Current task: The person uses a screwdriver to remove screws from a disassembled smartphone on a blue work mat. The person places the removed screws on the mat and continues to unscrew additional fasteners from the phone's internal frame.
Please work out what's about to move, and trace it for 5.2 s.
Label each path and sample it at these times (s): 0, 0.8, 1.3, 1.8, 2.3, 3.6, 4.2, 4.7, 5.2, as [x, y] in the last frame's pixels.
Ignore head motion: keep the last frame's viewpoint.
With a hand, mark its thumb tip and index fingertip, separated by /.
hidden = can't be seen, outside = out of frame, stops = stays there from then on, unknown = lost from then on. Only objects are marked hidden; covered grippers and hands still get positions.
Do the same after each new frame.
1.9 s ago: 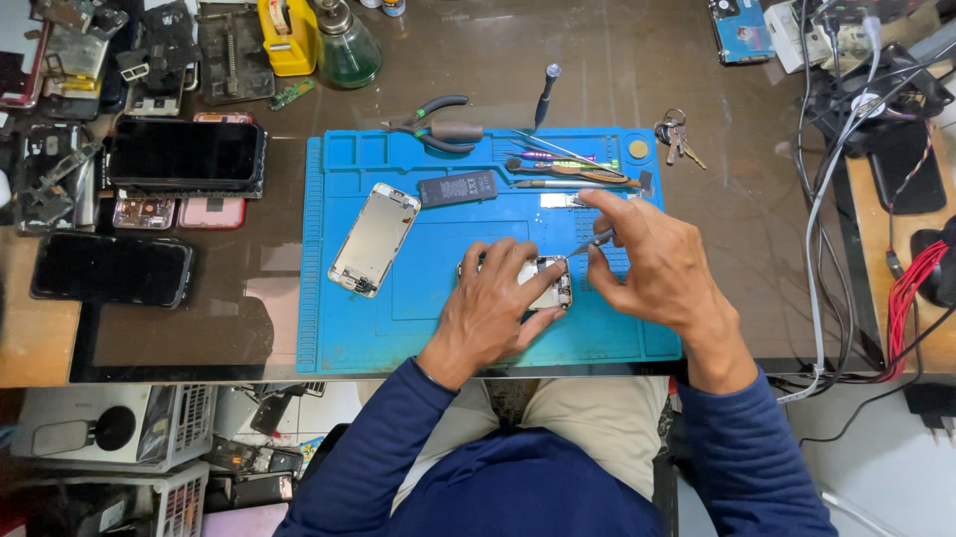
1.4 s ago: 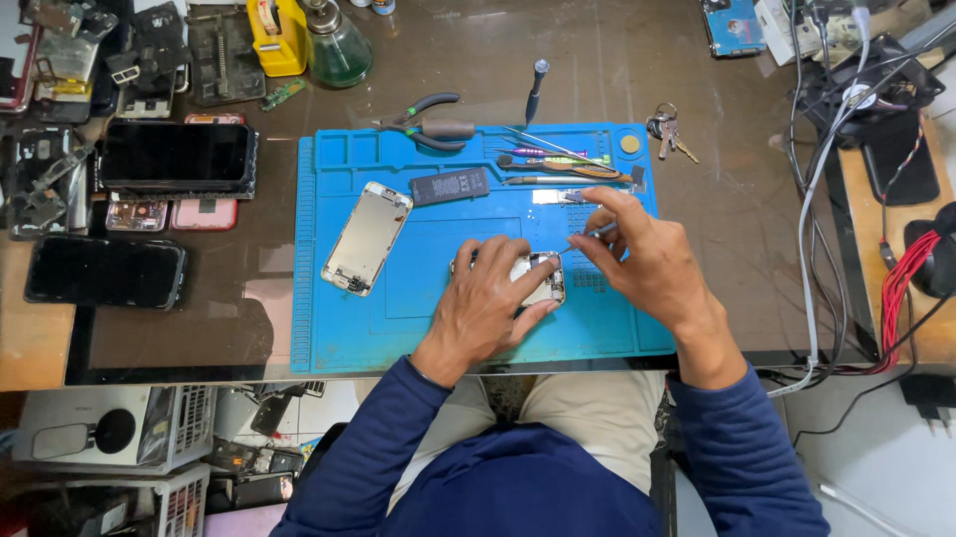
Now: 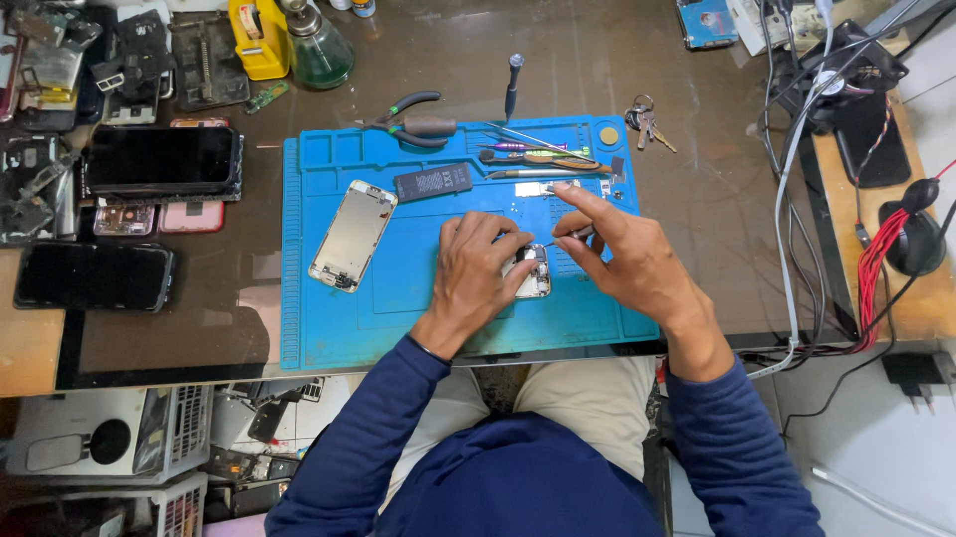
silver precision screwdriver with black cap: [577, 234] [588, 232] [586, 233] [584, 237] [574, 237] [595, 227] [574, 251] [594, 252] [591, 250]
left hand: [534, 264]/[530, 241] [536, 260]/[533, 247] [536, 259]/[534, 247] [536, 260]/[535, 249] [538, 260]/[535, 250] [540, 262]/[537, 244] [522, 309]/[513, 245] [519, 309]/[512, 253] [523, 310]/[525, 259]
right hand: [569, 239]/[561, 185] [576, 237]/[579, 177] [578, 238]/[583, 178] [575, 242]/[575, 184] [553, 229]/[547, 198] [589, 228]/[597, 208] [554, 253]/[563, 250] [549, 250]/[554, 259] [552, 260]/[558, 250]

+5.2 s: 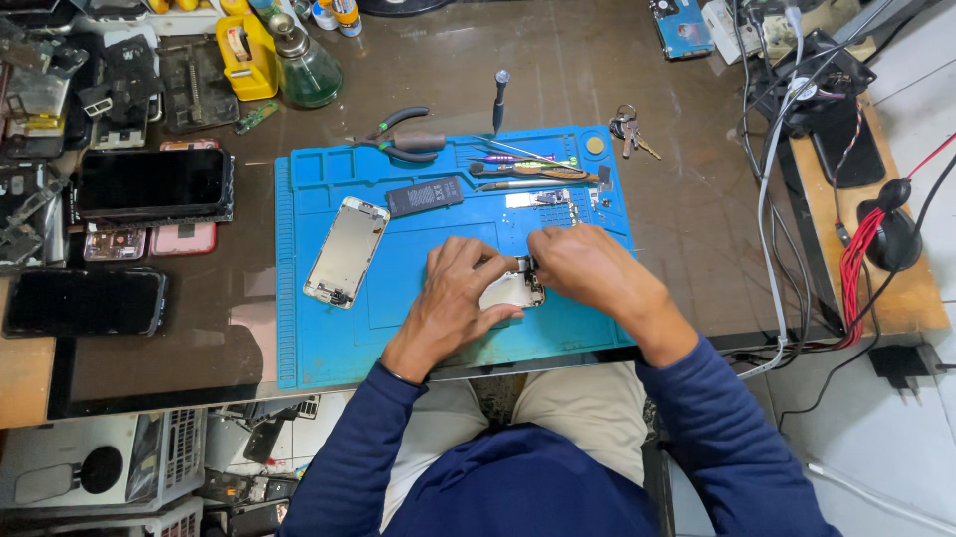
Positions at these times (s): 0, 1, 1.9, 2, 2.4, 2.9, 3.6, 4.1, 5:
silver precision screwdriver with black cap: [583, 257] [610, 214] [626, 231] [619, 227] [624, 209] [545, 217] stops
right hand: [545, 268]/[550, 258] [588, 214]/[589, 204] [623, 228]/[623, 225] [617, 229]/[619, 220] [612, 217]/[618, 203] [534, 229]/[540, 217] [536, 220]/[543, 222] [543, 225]/[544, 220] [547, 219]/[545, 214]

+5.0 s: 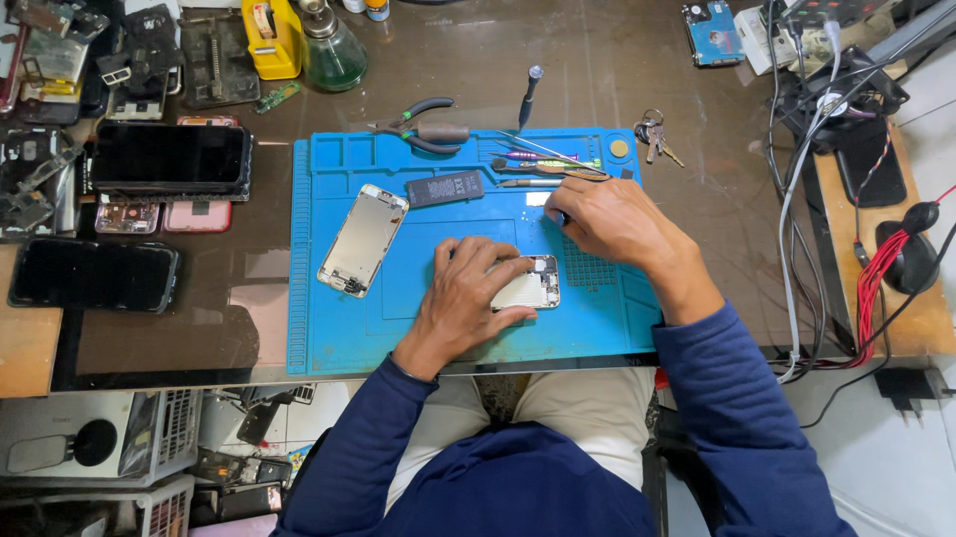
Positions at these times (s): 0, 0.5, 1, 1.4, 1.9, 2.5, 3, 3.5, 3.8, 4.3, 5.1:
silver precision screwdriver with black cap: [569, 218] [582, 217] [567, 218] [658, 219] [669, 225] [650, 214] [658, 202] [672, 223] [669, 229] [663, 233] [681, 232]
right hand: [568, 220]/[567, 215] [557, 231]/[562, 222] [557, 224]/[565, 214] [631, 222]/[641, 216] [639, 226]/[648, 222] [626, 217]/[628, 207] [635, 200]/[640, 194] [657, 223]/[650, 216] [656, 228]/[646, 222] [655, 234]/[639, 222] [660, 233]/[653, 218]

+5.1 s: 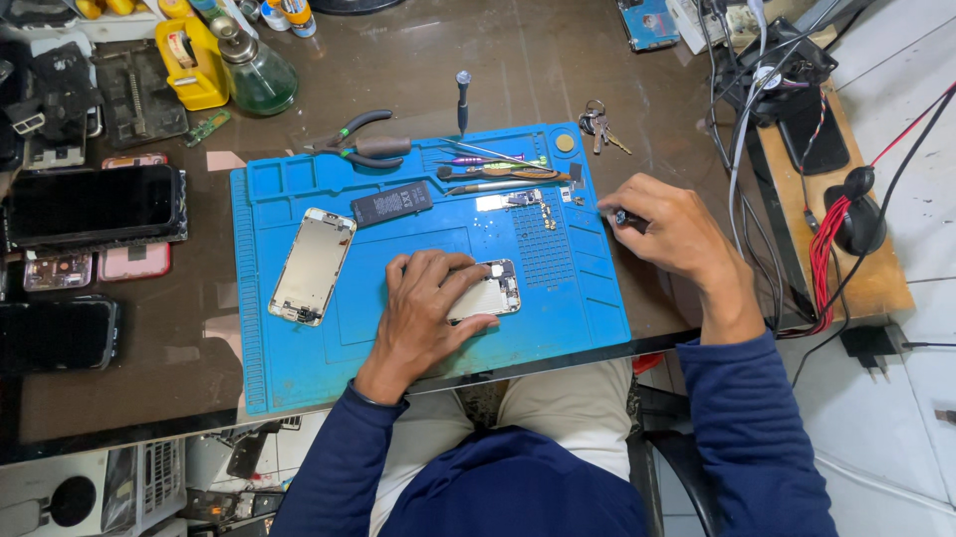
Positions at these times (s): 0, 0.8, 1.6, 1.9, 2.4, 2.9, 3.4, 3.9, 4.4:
silver precision screwdriver with black cap: [632, 221] [613, 215] [607, 227] [617, 218] [622, 207] [620, 203] [539, 223] [532, 246] [553, 218]
right hand: [611, 224]/[604, 210] [601, 220]/[597, 208] [602, 227]/[581, 222] [605, 218]/[594, 210] [588, 221]/[593, 215] [592, 220]/[591, 212] [515, 240]/[512, 229] [528, 245]/[513, 239] [534, 225]/[515, 206]

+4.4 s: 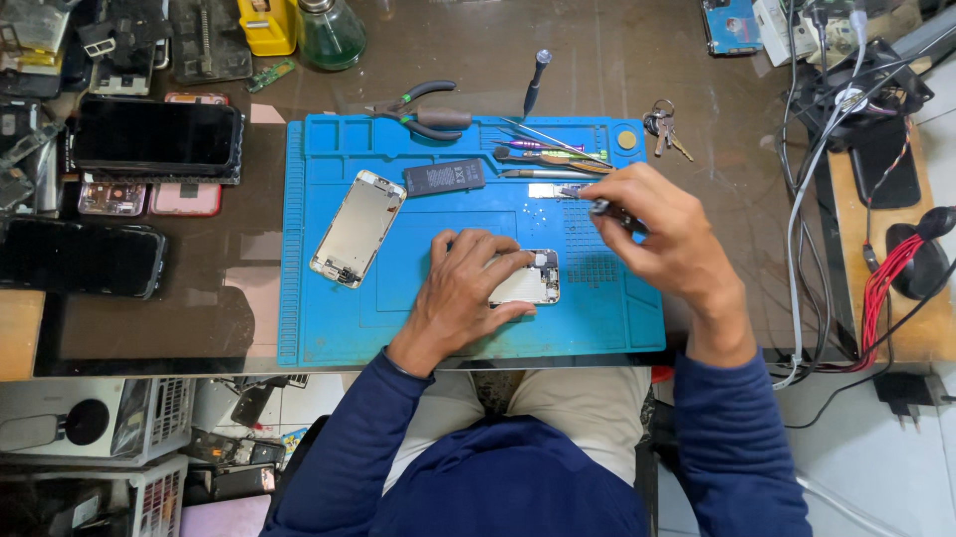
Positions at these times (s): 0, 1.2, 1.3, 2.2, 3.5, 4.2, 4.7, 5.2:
silver precision screwdriver with black cap: [618, 213] [609, 239] [607, 246] [600, 256] [599, 263] [619, 259] [611, 254] [574, 238]
left hand: [535, 313]/[531, 260] [533, 291]/[524, 253] [534, 276]/[523, 254] [524, 262]/[519, 265] [523, 266]/[520, 266] [556, 309]/[548, 264] [555, 310]/[547, 267] [550, 314]/[548, 265]
right hand: [597, 218]/[582, 196] [642, 224]/[646, 209] [640, 233]/[646, 217] [626, 251]/[635, 236] [593, 267]/[627, 245] [603, 254]/[634, 231] [594, 253]/[617, 228] [560, 247]/[558, 196]

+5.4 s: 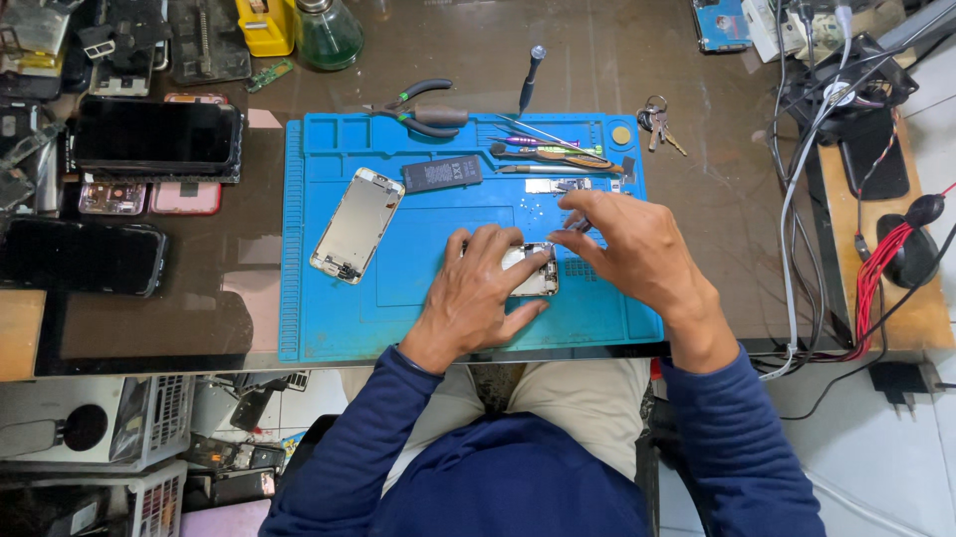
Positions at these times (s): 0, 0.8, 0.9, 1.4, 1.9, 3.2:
silver precision screwdriver with black cap: [572, 225] [571, 223] [574, 221] [574, 232] [622, 232] [599, 260]
left hand: [545, 305]/[545, 259] [543, 302]/[544, 258] [545, 301]/[545, 258] [538, 301]/[537, 262] [530, 299]/[527, 262] [498, 303]/[493, 249]
right hand: [568, 234]/[560, 199] [570, 236]/[557, 200] [568, 232]/[563, 194] [568, 244]/[557, 218] [599, 238]/[631, 199] [601, 266]/[596, 255]

